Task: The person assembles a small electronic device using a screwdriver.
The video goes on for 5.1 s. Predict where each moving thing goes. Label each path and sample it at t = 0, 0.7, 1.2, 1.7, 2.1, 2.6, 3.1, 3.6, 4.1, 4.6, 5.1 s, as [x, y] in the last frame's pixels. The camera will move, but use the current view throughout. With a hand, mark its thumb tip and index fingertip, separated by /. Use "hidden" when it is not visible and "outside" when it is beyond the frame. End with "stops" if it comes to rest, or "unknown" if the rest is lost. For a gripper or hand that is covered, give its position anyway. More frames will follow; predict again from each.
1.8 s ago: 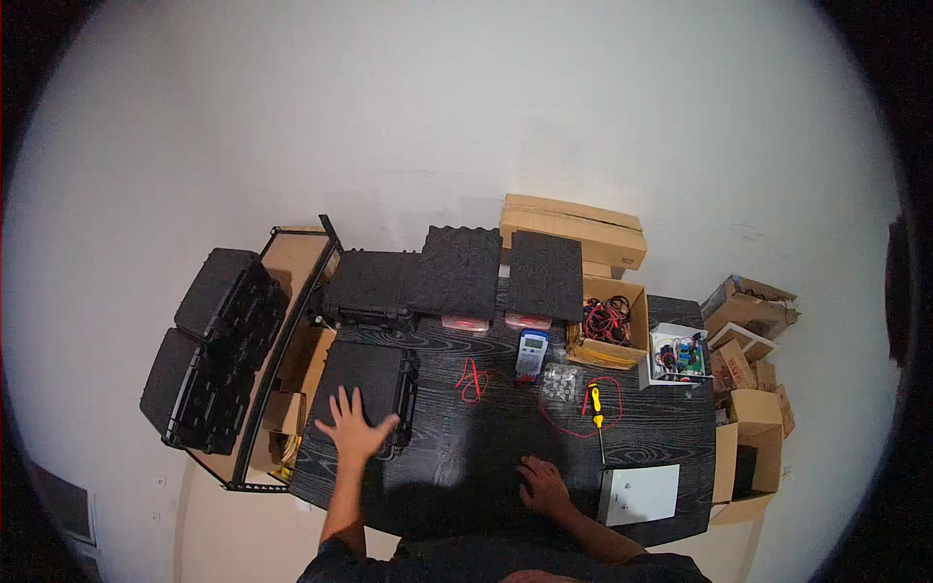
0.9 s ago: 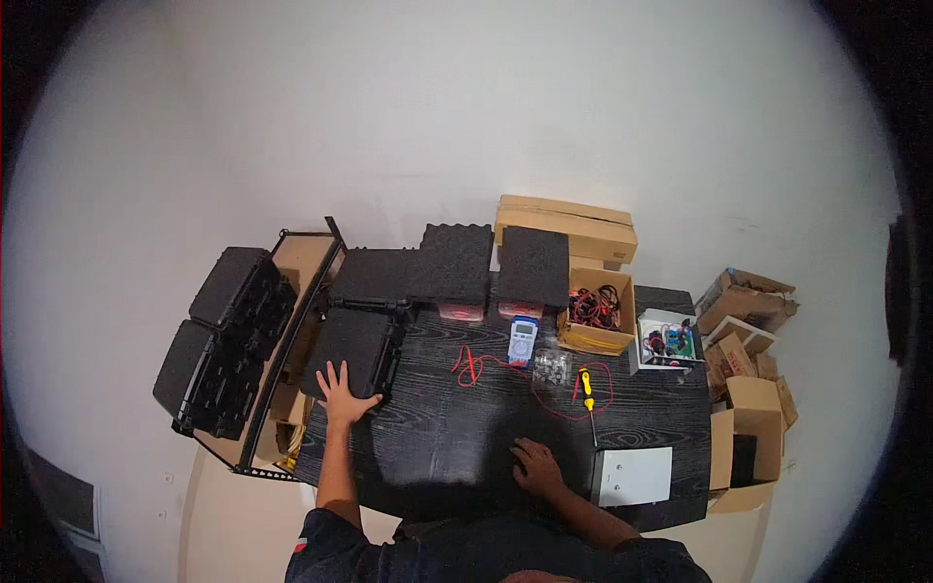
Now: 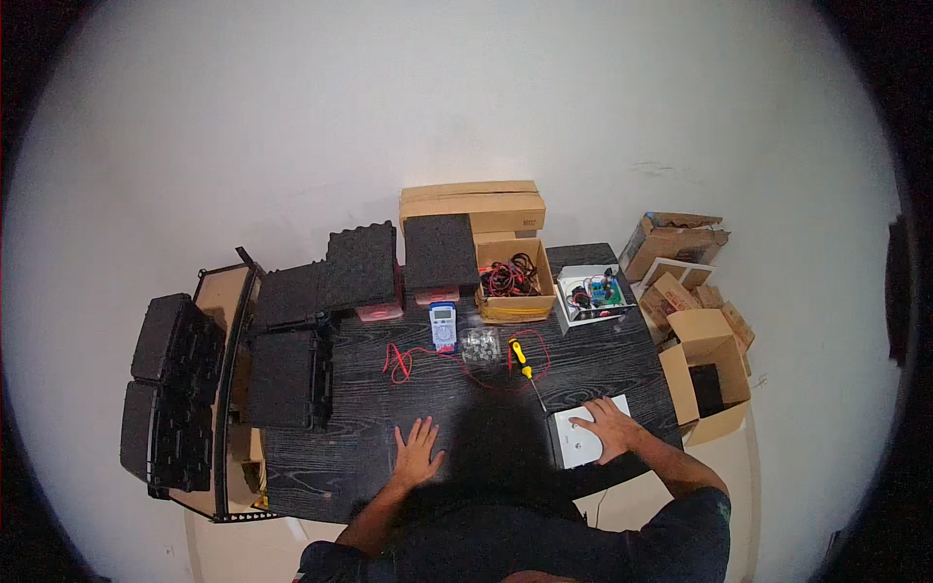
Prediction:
white metal electronic device: [592, 431] [514, 438] [491, 438] [488, 436] [491, 436] [493, 433] [490, 396] stops
yellow and black screwdriver: [526, 370] [526, 370] [526, 370] [526, 370] [527, 360] [536, 360] [538, 361] [546, 353] [555, 346] [532, 380] [520, 395]
left hand: [443, 452]/[435, 425] [473, 448]/[475, 416] [456, 440]/[462, 412] [446, 434]/[455, 405] [493, 449]/[489, 411] [501, 462]/[521, 406] [493, 430]/[465, 365] [488, 429]/[474, 378] [494, 427]/[497, 390] [499, 424]/[515, 411] [497, 424]/[502, 407]
right hand: [599, 462]/[574, 420] [525, 469]/[491, 427] [496, 466]/[468, 424] [485, 460]/[468, 422] [519, 373]/[519, 363] [526, 368]/[533, 357] [532, 367]/[537, 357] [543, 363]/[548, 352] [544, 360]/[555, 328] [541, 378]/[523, 357] [533, 396]/[510, 374]

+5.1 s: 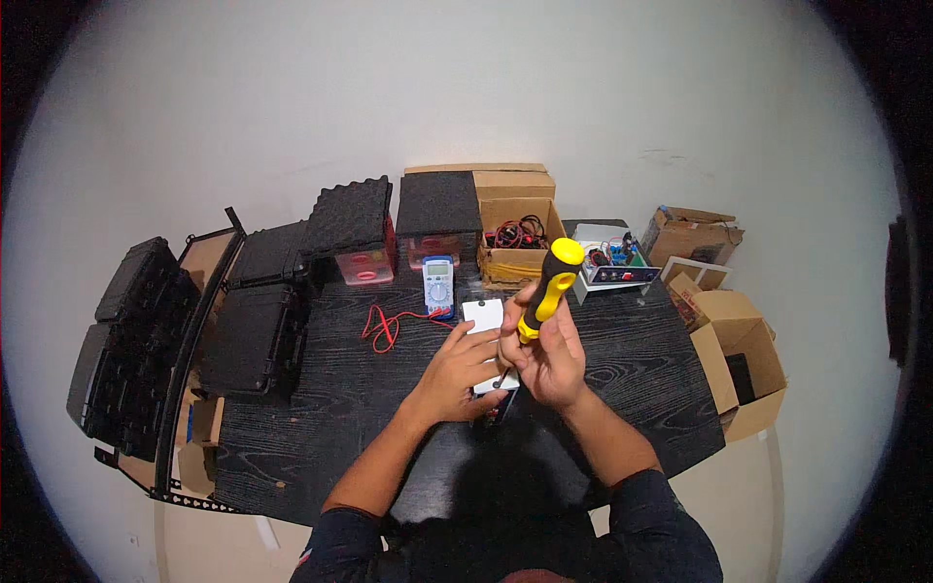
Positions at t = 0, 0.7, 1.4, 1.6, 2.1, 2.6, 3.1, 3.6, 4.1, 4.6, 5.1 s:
yellow and black screwdriver: [536, 313] [523, 327] [521, 329] [515, 335] [516, 330] [513, 325] [516, 333] [511, 335] [508, 324] [509, 328] [504, 338]
right hand: [556, 319]/[521, 291] [544, 317]/[504, 310] [534, 343]/[499, 327] [535, 334]/[491, 329] [528, 350]/[495, 318] [526, 343]/[494, 307] [514, 354]/[493, 318] [522, 349]/[490, 325] [521, 343]/[490, 313] [531, 328]/[488, 316] [528, 333]/[484, 326]

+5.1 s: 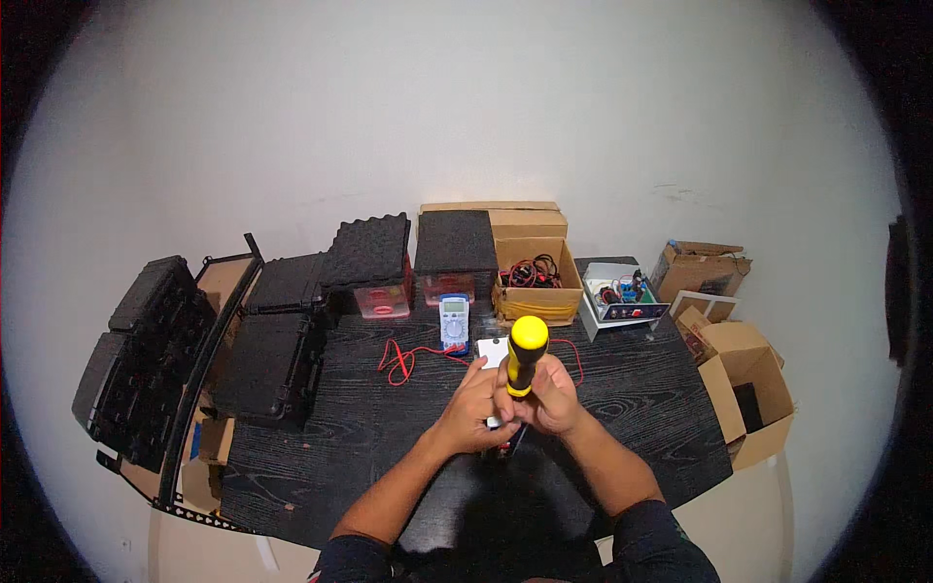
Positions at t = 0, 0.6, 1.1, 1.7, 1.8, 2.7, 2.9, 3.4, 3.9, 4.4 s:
yellow and black screwdriver: [520, 373] [524, 365] [521, 364] [526, 371] [526, 370] [533, 361] [530, 362] [535, 359] [536, 346] [535, 346]
right hand: [543, 368]/[501, 362] [540, 372]/[497, 356] [541, 368]/[499, 365] [540, 376]/[498, 370] [539, 387]/[500, 367] [547, 366]/[508, 363] [553, 360]/[507, 358] [551, 352]/[509, 357] [550, 359]/[510, 358] [552, 360]/[509, 355]

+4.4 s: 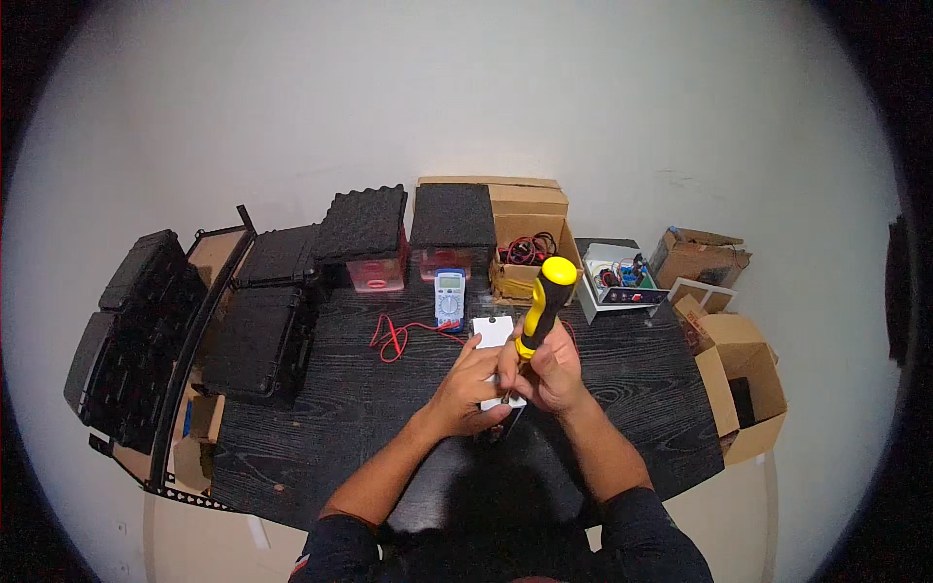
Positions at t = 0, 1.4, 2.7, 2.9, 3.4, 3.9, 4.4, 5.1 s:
yellow and black screwdriver: [535, 328] [561, 339] [544, 250] [543, 251] [538, 252] [529, 250] [517, 250] [520, 251]
left hand: [504, 407]/[510, 390] [510, 417]/[538, 402] [477, 333]/[491, 309] [491, 359]/[507, 328] [494, 345]/[507, 332] [498, 343]/[511, 330] [495, 347]/[513, 327] [492, 349]/[516, 326]
right hand: [553, 344]/[507, 336] [583, 334]/[538, 328] [557, 249]/[534, 240] unknown

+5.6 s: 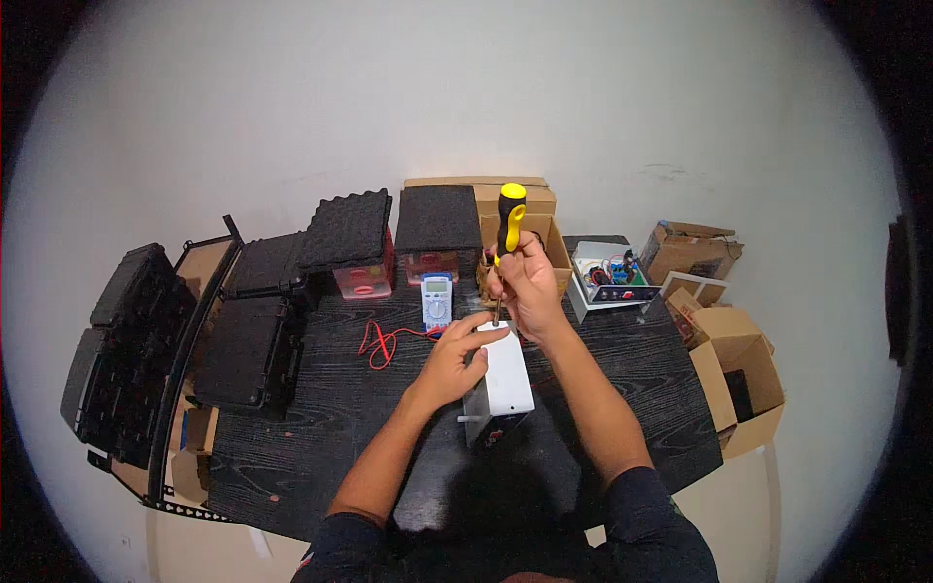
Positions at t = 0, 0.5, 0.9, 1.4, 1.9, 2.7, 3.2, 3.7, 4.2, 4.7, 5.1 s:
right hand: [521, 244]/[497, 241] [521, 245]/[499, 246] [514, 245]/[490, 247] [517, 244]/[495, 247] [513, 243]/[487, 246] [508, 248]/[489, 250] stops

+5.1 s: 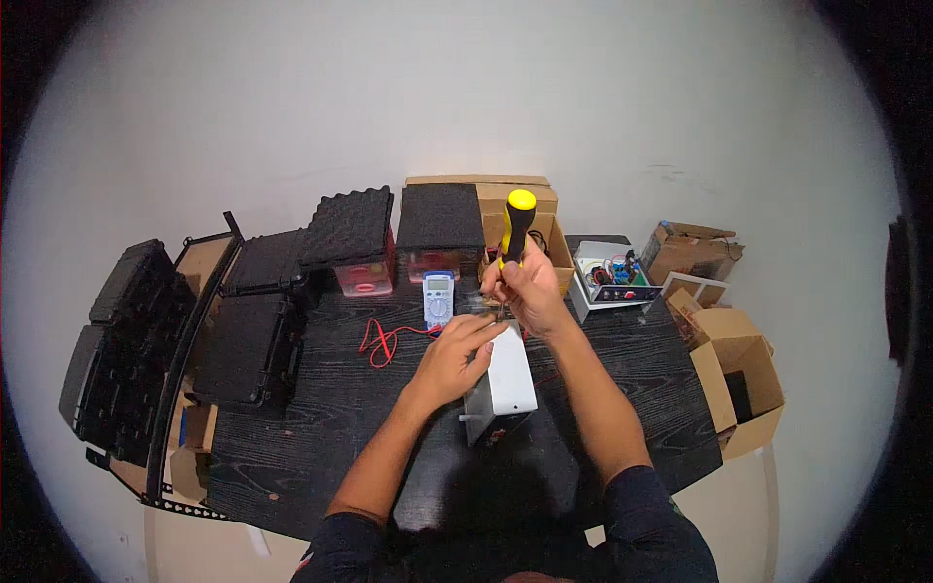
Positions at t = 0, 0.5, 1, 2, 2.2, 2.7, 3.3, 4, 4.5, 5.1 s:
white metal electronic device: [504, 382] [506, 382] [503, 382] [500, 381] [500, 381] [531, 378] [489, 407] [488, 408] stops
yellow and black screwdriver: [510, 255] [514, 252] [539, 239] [577, 353] [574, 348] [578, 351] stops
left hand: [490, 346]/[502, 324] [492, 347]/[503, 324] [492, 347]/[496, 310] [478, 356]/[471, 319] [479, 376]/[468, 329] [505, 433]/[504, 343] [474, 444]/[502, 367] [472, 447]/[503, 374] [479, 435]/[495, 366] [470, 382]/[472, 344]
right hand: [522, 251]/[491, 253] [530, 246]/[498, 243] [556, 236]/[528, 225] [573, 350]/[581, 346] [566, 342]/[575, 334] [549, 345]/[550, 325] [525, 356]/[519, 369] [531, 349]/[522, 361] [508, 388]/[514, 349] [490, 447]/[465, 383]

